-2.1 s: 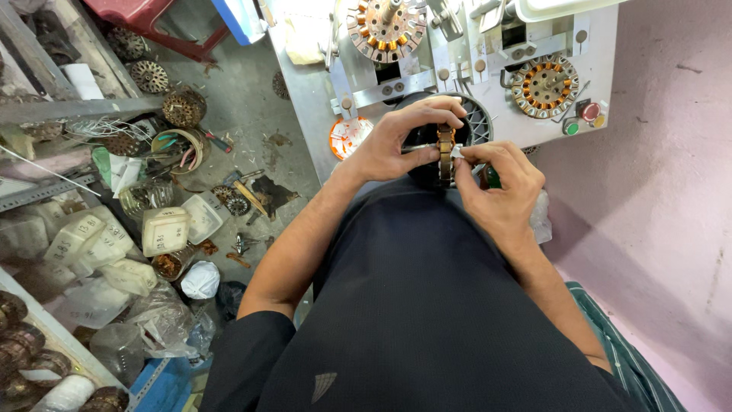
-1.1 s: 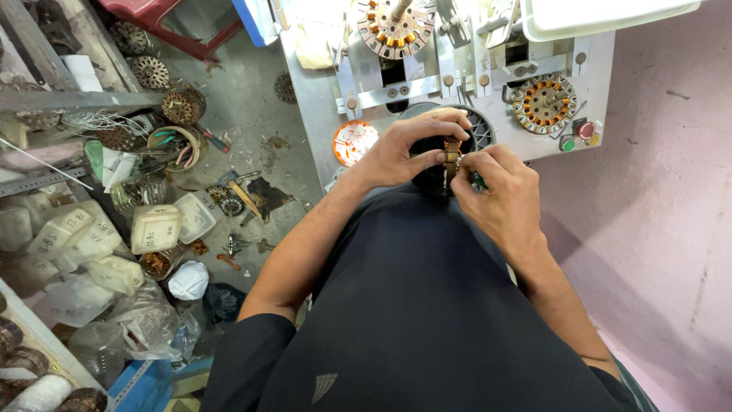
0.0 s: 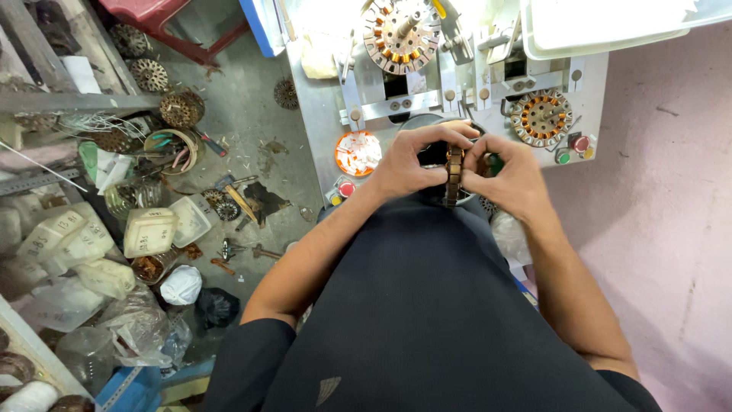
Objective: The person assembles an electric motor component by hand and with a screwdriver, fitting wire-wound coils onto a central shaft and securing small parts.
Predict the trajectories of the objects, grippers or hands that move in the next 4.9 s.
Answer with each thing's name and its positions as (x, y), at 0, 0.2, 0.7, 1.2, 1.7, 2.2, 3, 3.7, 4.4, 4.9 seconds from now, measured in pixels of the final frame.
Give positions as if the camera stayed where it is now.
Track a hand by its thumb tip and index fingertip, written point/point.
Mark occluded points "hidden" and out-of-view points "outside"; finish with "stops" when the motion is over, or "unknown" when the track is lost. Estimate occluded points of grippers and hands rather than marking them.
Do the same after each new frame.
copper-wound stator on steel shaft: (453, 174) (450, 168) (449, 162) (449, 162) (449, 162) (445, 170) (449, 166) (449, 162) (450, 163) (461, 153)
green-handled screwdriver: (493, 164) (490, 166) (541, 166) (552, 174) (548, 162) (527, 186) (491, 188) (511, 134) (484, 169) (564, 388)
left hand: (453, 173)/(465, 146) (442, 169)/(464, 137) (410, 94)/(360, 60) (430, 51)/(351, 24) (414, 80)/(364, 55) (458, 207)/(463, 126) (440, 170)/(460, 137) (439, 161)/(456, 137) (428, 155)/(435, 129) (351, 149)/(347, 138)
right hand: (461, 173)/(467, 164) (462, 175)/(472, 160) (550, 160)/(565, 149) (559, 168)/(574, 160) (524, 162)/(572, 146) (498, 183)/(565, 177) (472, 179)/(506, 193) (481, 144)/(537, 104) (468, 164)/(485, 146) (619, 356)/(691, 365)

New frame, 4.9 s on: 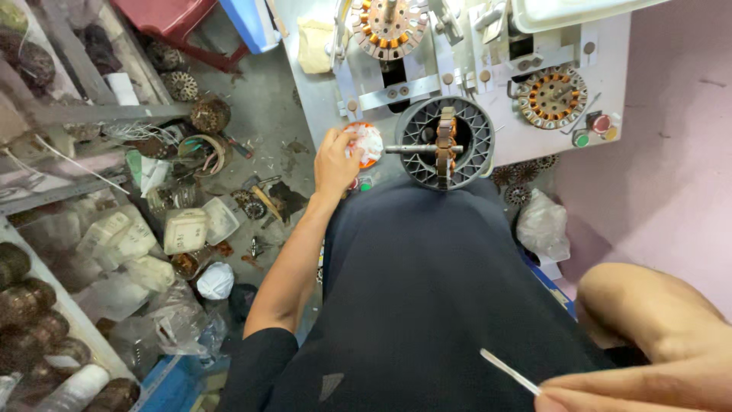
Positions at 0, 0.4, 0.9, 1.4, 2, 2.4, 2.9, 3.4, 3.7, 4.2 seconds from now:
copper-wound stator on steel shaft: (446, 148) (446, 148) (446, 148) (446, 148) (455, 155) (452, 157) (450, 160) (440, 160) (442, 165) (449, 167)
green-handled screwdriver: (528, 386) (535, 235) (491, 189) (488, 193) (495, 189) (490, 188) (490, 171) (495, 152) (500, 151) (501, 164)
small white insulation piece: hidden hidden (405, 163) (453, 181) (466, 163) (462, 159) hidden hidden hidden hidden
left hand: (361, 149)/(357, 138) (360, 150)/(356, 144) (393, 167)/(394, 157) (448, 180)/(444, 170) (448, 161)/(463, 119) (449, 163)/(463, 138) (447, 158)/(463, 138) (439, 164)/(458, 134) (442, 168)/(462, 135) (446, 176)/(467, 127)
right hand: (593, 358)/(647, 367) (507, 240)/(546, 189) (460, 184)/(457, 168) (460, 177)/(465, 170) (473, 169)/(482, 164) (467, 167)/(472, 158) (464, 168)/(467, 157) (462, 165)/(466, 154) (464, 165)/(469, 158) (471, 168)/(484, 143)

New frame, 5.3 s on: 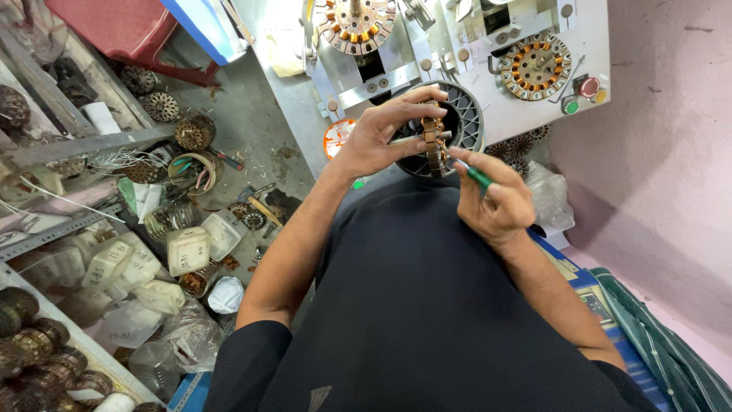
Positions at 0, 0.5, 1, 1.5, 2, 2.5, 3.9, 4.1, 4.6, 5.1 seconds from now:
copper-wound stator on steel shaft: (433, 141) (431, 142) (434, 147) (433, 137) (433, 137) (433, 137) (440, 144) (441, 145) (441, 146) (447, 148)
green-handled screwdriver: (475, 175) (503, 134) (492, 99) (585, 136) (537, 134) (499, 167) (485, 166) (481, 167) (469, 162) (490, 129)
small white insulation piece: hidden hidden hidden hidden hidden (362, 139) (450, 146) (450, 144) (445, 143) hidden
left hand: (428, 149)/(442, 113) (426, 142)/(441, 112) (430, 141)/(443, 114) (365, 140)/(358, 129) (354, 153)/(351, 146) (362, 145)/(352, 127) (429, 151)/(445, 109) (437, 153)/(447, 119) (432, 141)/(445, 118) (434, 150)/(449, 115)
right hand: (456, 161)/(496, 178) (471, 137)/(523, 124) (464, 117)/(496, 76) (547, 120)/(624, 120) (507, 128)/(566, 108) (481, 152)/(474, 135) (457, 150)/(462, 140) (455, 149)/(460, 139) (451, 148)/(452, 140) (454, 148)/(455, 133)

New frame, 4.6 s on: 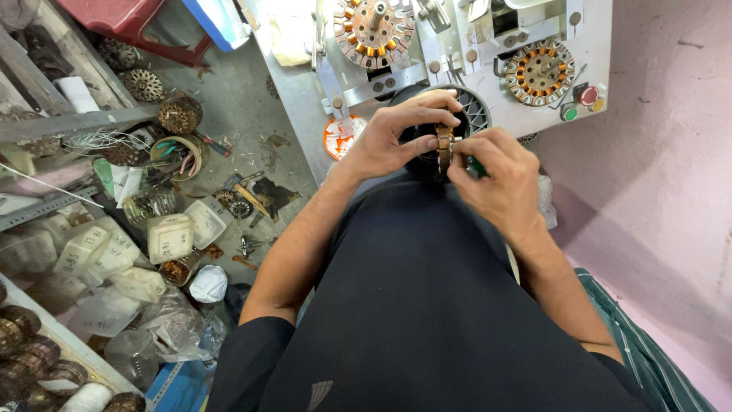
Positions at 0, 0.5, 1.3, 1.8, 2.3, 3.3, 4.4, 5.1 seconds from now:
copper-wound stator on steel shaft: (444, 149) (445, 151) (442, 147) (447, 145) (440, 149) (443, 144) (457, 128) (457, 128)
green-handled screwdriver: (475, 167) (496, 135) (529, 123) (534, 143) (517, 170) (523, 147) hidden hidden
left hand: (439, 144)/(454, 122) (441, 153)/(458, 119) (454, 186)/(455, 101) (455, 184)/(457, 103) (434, 159)/(454, 112) (436, 147)/(452, 123) (359, 142)/(351, 127) (354, 133)/(356, 123)
right hand: (457, 152)/(459, 144) (459, 152)/(461, 137) (520, 123)/(546, 92) (503, 149)/(568, 125) (482, 162)/(555, 157) (482, 142)/(536, 132) (437, 174)/(436, 163) (437, 175)/(433, 161)

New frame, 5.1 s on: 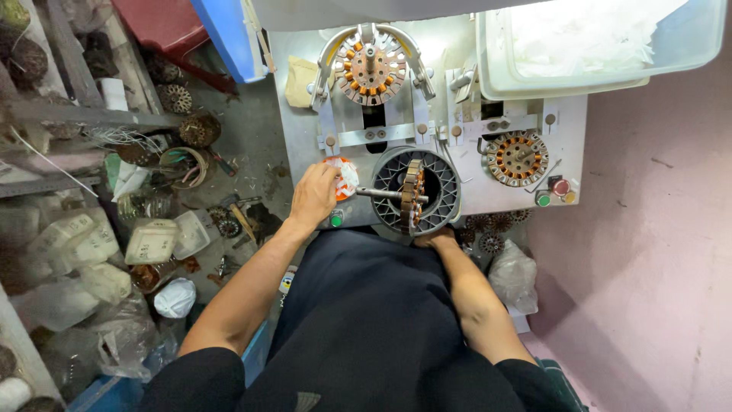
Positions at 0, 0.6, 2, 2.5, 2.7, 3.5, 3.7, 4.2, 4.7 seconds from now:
copper-wound stator on steel shaft: (412, 197) (412, 197) (412, 197) (412, 197) (412, 197) (400, 208) stops
green-handled screwdriver: hidden hidden (431, 235) (430, 249) (435, 246) (438, 242) (427, 241) (455, 214) (449, 199)
small white insulation piece: hidden hidden (387, 215) (401, 227) (408, 225) (412, 209) (407, 209) (411, 210) hidden
left hand: (335, 181)/(338, 173) (339, 188)/(337, 181) (377, 219)/(376, 202) (396, 228)/(395, 216) (400, 225)/(399, 212) (396, 210)/(410, 186) stops
right hand: (412, 236)/(412, 222) (433, 255)/(435, 242) (394, 221)/(397, 211) (410, 227)/(412, 221) (417, 223)/(420, 217) (417, 216)/(420, 208) (412, 214)/(413, 207) (416, 213)/(416, 200) (418, 212)/(424, 203)

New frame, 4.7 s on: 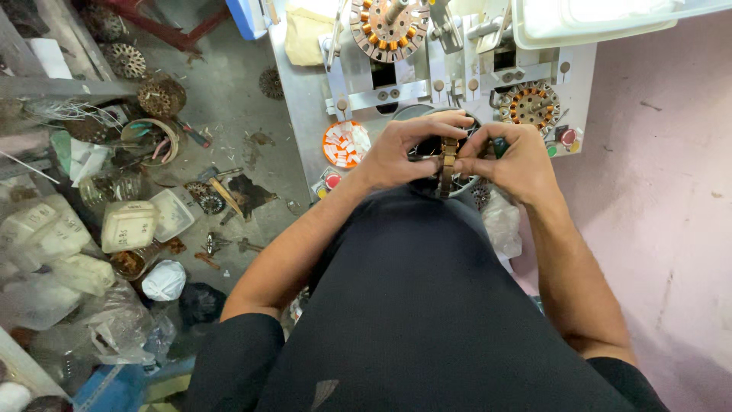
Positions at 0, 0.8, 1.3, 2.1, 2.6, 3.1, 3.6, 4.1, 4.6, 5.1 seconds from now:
copper-wound stator on steel shaft: (447, 165) (458, 155) (453, 160) (459, 158) (461, 150) (461, 150) (461, 150) (461, 150) (462, 160) (454, 166)
green-handled screwdriver: (492, 150) (536, 176) (489, 205) (515, 134) (610, 162) (562, 164) (489, 206) (499, 205) (500, 187) (488, 195)
small white insulation piece: hidden hidden hidden hidden hidden hidden (439, 190) (460, 188) (469, 167) (462, 166)
left hand: (437, 166)/(460, 135) (457, 192)/(468, 120) (440, 168)/(459, 140) (443, 157)/(462, 133) (368, 152)/(361, 141) (357, 160)/(352, 152) (424, 193)/(430, 154) (451, 191)/(452, 182) (446, 167)/(458, 131) (447, 173)/(462, 146)
right hand: (458, 167)/(465, 157) (503, 172)/(570, 162) (471, 183)/(507, 206) (485, 143)/(526, 120) (565, 148)/(635, 153) (532, 155)/(585, 151) (451, 194)/(457, 180) (465, 193)/(473, 185) (473, 170)/(480, 164) (464, 173)/(472, 164)

